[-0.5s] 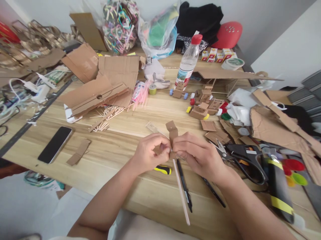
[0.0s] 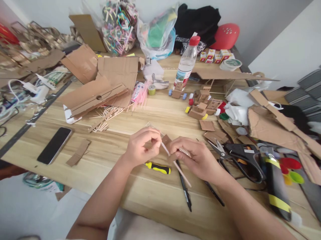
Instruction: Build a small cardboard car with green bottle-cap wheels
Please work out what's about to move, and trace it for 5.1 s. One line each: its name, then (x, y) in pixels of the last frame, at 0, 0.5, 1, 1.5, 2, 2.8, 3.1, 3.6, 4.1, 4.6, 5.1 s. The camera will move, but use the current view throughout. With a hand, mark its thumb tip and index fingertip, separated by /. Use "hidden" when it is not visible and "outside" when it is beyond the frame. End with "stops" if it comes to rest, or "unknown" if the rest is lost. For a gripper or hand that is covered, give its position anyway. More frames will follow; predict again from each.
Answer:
small folded cardboard strip: (168, 145) (174, 140) (166, 142) (169, 142) (173, 143) (175, 147) (175, 146) (171, 150) (167, 146) (164, 143) (169, 142)
pink plastic straw: (176, 164) (182, 158) (172, 151) (178, 166) (182, 171) (180, 177) (176, 173) (170, 175) (171, 161) (169, 155) (177, 170)
left hand: (158, 139)/(160, 147) (168, 134)/(162, 147) (167, 130)/(164, 134) (174, 136)/(166, 142) (172, 139)/(173, 140) (170, 143)/(171, 151) (170, 143)/(171, 149) (171, 141)/(166, 151) (168, 129)/(160, 142) (163, 126)/(157, 137) (169, 135)/(166, 142)
right hand: (170, 150)/(172, 159) (180, 143)/(177, 146) (174, 145)/(168, 147) (170, 151)/(168, 156) (175, 146)/(175, 152) (181, 142)/(176, 149) (181, 141)/(176, 149) (176, 141)/(170, 152) (190, 139)/(187, 142) (174, 151)/(168, 154) (172, 146)/(174, 154)

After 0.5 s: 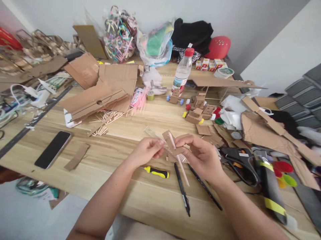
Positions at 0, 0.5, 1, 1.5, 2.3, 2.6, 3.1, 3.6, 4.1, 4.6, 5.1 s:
small folded cardboard strip: (172, 144) (164, 146) (167, 146) (170, 146) (173, 150) (173, 150) (169, 154) (165, 150) (162, 147) (167, 145) (169, 142)
pink plastic straw: (180, 161) (169, 154) (175, 169) (179, 174) (178, 180) (174, 176) (168, 178) (169, 164) (167, 159) (174, 173) (177, 169)
left hand: (166, 137)/(160, 151) (165, 134)/(162, 138) (172, 140)/(164, 146) (170, 142)/(171, 144) (168, 146)/(169, 154) (168, 147)/(169, 153) (169, 145)/(164, 155) (165, 133)/(158, 145) (161, 130)/(156, 141) (167, 139)/(164, 146) (173, 145)/(168, 137)
right hand: (177, 146)/(174, 149) (172, 149)/(166, 151) (168, 154)/(166, 160) (173, 149)/(173, 156) (178, 145)/(174, 152) (178, 145)/(173, 153) (174, 144)/(168, 155) (186, 143)/(184, 145) (171, 155)/(166, 158) (170, 150)/(171, 158) (173, 147)/(173, 154)

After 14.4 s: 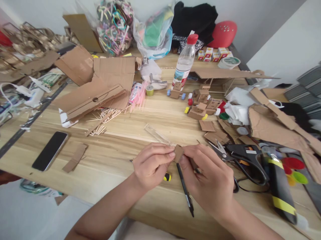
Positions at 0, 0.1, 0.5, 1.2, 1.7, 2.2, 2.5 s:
small folded cardboard strip: (178, 153) (179, 153) (179, 154) (177, 155) (173, 157) (188, 176) (183, 174)
pink plastic straw: (187, 197) (187, 197) (186, 196) hidden hidden (206, 212) (198, 206)
left hand: (172, 155)/(175, 159) (172, 155)/(175, 159) (172, 155)/(174, 160) (175, 151)/(174, 155) (168, 151)/(172, 160) (179, 159)/(175, 164) (175, 156)/(171, 161)
right hand: (186, 151)/(178, 161) (185, 151)/(179, 162) (186, 152)/(179, 162) (184, 152)/(176, 164) (182, 156)/(177, 166) (182, 161)/(181, 164) (178, 156)/(179, 165)

